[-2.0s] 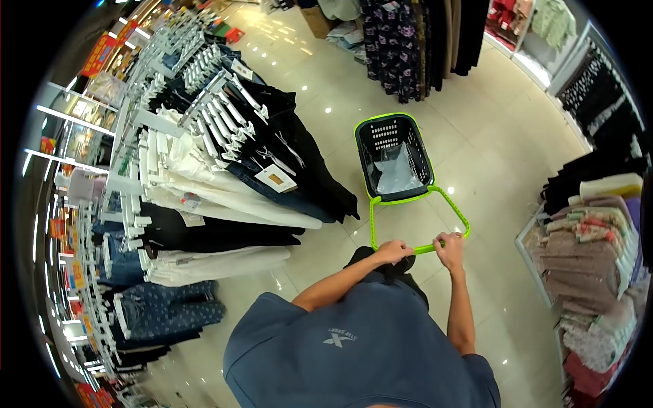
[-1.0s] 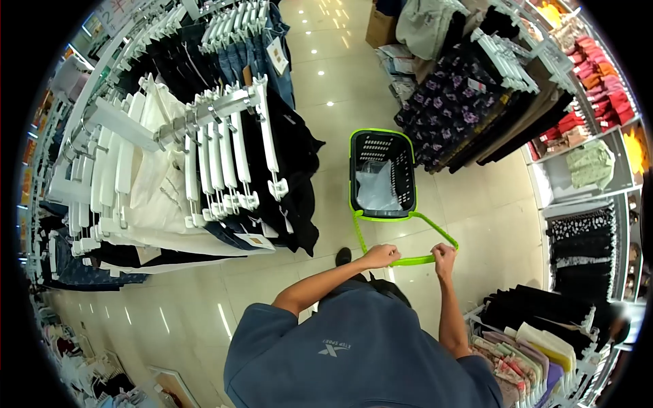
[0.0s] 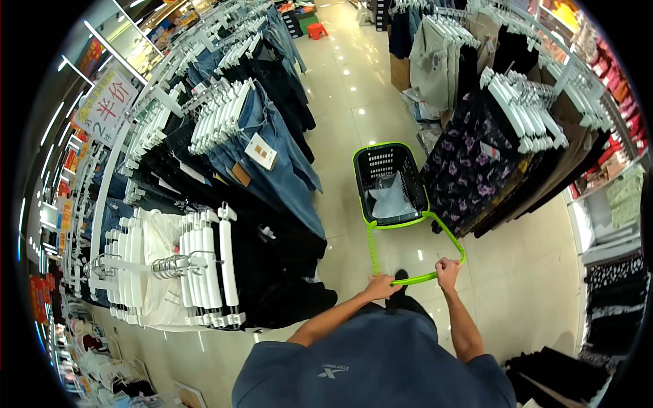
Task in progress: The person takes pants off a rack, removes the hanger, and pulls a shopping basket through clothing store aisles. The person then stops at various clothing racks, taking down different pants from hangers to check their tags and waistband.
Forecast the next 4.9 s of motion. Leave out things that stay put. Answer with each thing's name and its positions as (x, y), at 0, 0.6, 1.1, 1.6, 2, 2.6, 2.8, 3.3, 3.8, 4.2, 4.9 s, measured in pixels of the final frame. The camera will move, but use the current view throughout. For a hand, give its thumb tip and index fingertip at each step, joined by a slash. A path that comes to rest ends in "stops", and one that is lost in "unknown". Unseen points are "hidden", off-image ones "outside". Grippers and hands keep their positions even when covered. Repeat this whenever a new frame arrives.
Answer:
black shopping basket with green handle: (391, 188) (376, 139) (355, 132) (346, 117) (346, 99) (349, 94) (354, 101) (346, 114) stops
black pants on a white clip hanger: (276, 277) (276, 277) (276, 277) (276, 277) (276, 277) (276, 277) (276, 277) (276, 277) (273, 270) (278, 260) (340, 255)
left hand: (400, 289)/(392, 286) (387, 230)/(384, 228) (359, 203)/(364, 202) (322, 250)/(324, 250) (363, 234)/(365, 240) (364, 233)/(363, 232) (361, 248)/(361, 247) (271, 319)/(271, 330) (249, 313)/(250, 318) (248, 314)/(262, 315) (279, 302)/(284, 292)
right hand: (438, 265)/(439, 267) (416, 217)/(418, 219) (406, 200)/(415, 205) (363, 177)/(376, 187) (350, 165)/(360, 173) (361, 181)/(365, 181) (362, 190)/(366, 189) (297, 204)/(295, 206) (244, 215)/(243, 213) (241, 191)/(240, 196) (292, 180)/(316, 242)

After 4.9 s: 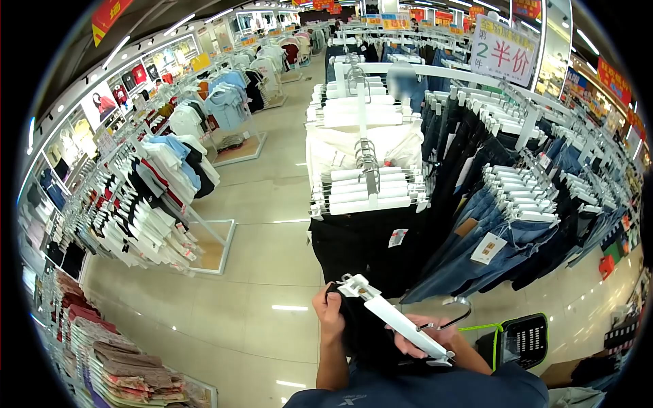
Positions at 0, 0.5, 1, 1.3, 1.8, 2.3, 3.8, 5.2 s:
black pants on a white clip hanger: (375, 337) (388, 354) (382, 363) (380, 368) (379, 367) (379, 366) (383, 328) (396, 323)
left hand: (330, 291)/(341, 291) (317, 295)/(332, 299) (349, 348)/(362, 322) (362, 356)/(375, 333) (356, 341)/(364, 329) (352, 335)/(350, 323) (302, 297)/(292, 300) (352, 316)/(332, 284)
right hand: (446, 316)/(385, 328) (429, 363)/(381, 337) (413, 365)/(374, 351) (410, 369)/(373, 355) (408, 366)/(371, 353) (404, 371)/(367, 355) (424, 331)/(392, 310) (430, 324)/(401, 302)

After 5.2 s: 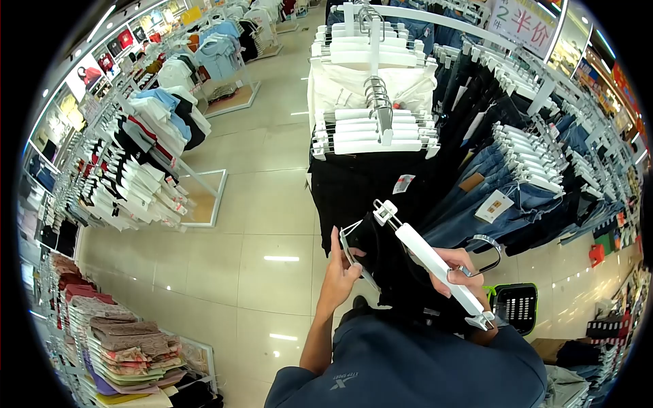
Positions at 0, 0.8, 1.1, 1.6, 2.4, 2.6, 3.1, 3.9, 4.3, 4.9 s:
black pants on a white clip hanger: (403, 275) (416, 271) (416, 260) (422, 237) (446, 236) (447, 236) (435, 240) (428, 237) (430, 236) (445, 248)
left hand: (359, 266)/(336, 230) (371, 254)/(351, 227) (385, 280)/(378, 272) (417, 280)/(407, 279) (446, 234)/(445, 245) (451, 233)/(449, 244) (451, 306)/(449, 301) (452, 278)/(447, 275) (443, 276)/(446, 271) (425, 303)/(411, 285)
right hand: (452, 277)/(417, 252) (466, 260)/(427, 237) (474, 245)/(432, 224) (466, 188)/(428, 182) (459, 178)/(423, 187) (459, 180)/(423, 190) (463, 187)/(424, 195) (444, 183)/(409, 197) (445, 184)/(411, 198) (462, 199)/(431, 194)

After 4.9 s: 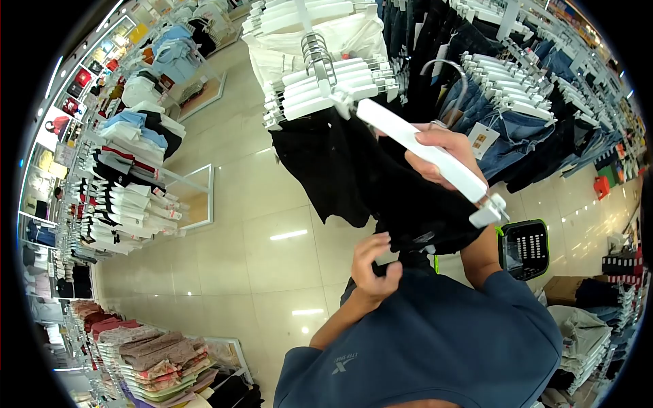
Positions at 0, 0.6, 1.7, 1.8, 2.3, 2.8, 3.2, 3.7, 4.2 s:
black pants on a white clip hanger: (410, 194) (418, 181) (361, 230) (355, 227) (351, 206) (400, 160) (413, 177) (410, 198) (408, 200)
left hand: (406, 260)/(385, 242) (449, 263)/(421, 223) (320, 200)/(309, 182) (296, 212)/(283, 201) (377, 259)/(377, 261) (442, 246)/(445, 238) (381, 189)/(397, 186) (303, 226)/(300, 219) (275, 229)/(276, 226)
right hand: (417, 133)/(382, 136) (480, 135)/(461, 121) (399, 226)/(398, 219) (395, 225)/(392, 219) (370, 184)/(350, 174) (430, 74)/(376, 85) (512, 154)/(455, 133) (523, 151)/(494, 139) (518, 139)/(495, 132)

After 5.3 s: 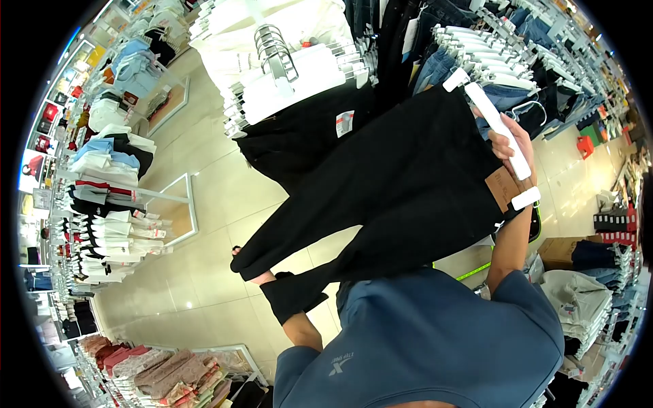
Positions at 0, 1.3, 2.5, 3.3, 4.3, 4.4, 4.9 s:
black shopping basket with green handle: (530, 223) (530, 223) (530, 223) (530, 223) (537, 210) (538, 211) (544, 206)
black pants on a white clip hanger: (398, 194) (350, 237) (328, 166) (318, 160) stops
left hand: (238, 255)/(240, 247) (282, 257)/(273, 249) (271, 205)/(279, 203) (343, 267)/(348, 267) (381, 228)/(383, 229) (394, 229)/(395, 231) (393, 253)/(392, 256)
right hand: (503, 115)/(477, 110) (428, 165)/(421, 166) (293, 114)/(297, 114) (388, 197)/(384, 200) (440, 240)/(437, 241) (447, 250)/(443, 250) (439, 257)/(448, 254)

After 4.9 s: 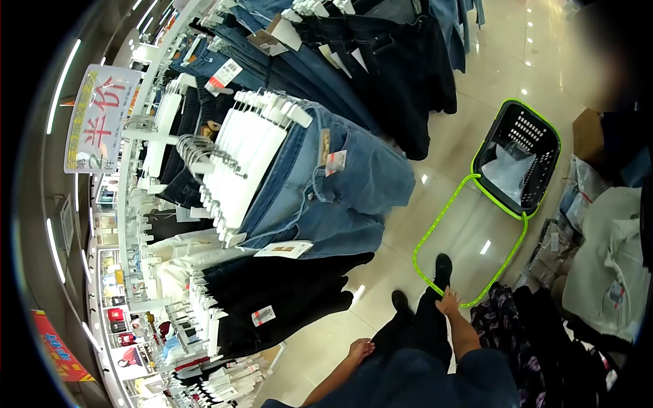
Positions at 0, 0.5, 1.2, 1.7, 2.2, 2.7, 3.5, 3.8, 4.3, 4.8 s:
black shopping basket with green handle: (514, 163) (528, 161) (503, 132) (501, 104) (523, 85) (541, 57) (526, 28) (523, 23) (525, 16) (528, 13)
dark denim jeans on a white clip hanger: (405, 82) (405, 82) (405, 82) (405, 82) (405, 82) (405, 82) (400, 18) (398, 19) (404, 3) outside
left hand: (368, 339)/(371, 339) (388, 299)/(392, 299) (393, 217)/(395, 219) (372, 224)/(373, 226) (383, 218)/(385, 221) (412, 106)/(413, 108) (352, 7)/(342, 11) (347, 11)/(344, 15) outside outside
right hand: (435, 301)/(448, 286) (445, 303)/(454, 298) (450, 256)/(465, 261) (479, 223)/(486, 221) (540, 211)/(541, 211) (562, 160)/(565, 159) (553, 135)/(554, 135) (546, 120)/(546, 120) (535, 106)/(540, 109) (534, 100)/(538, 104)

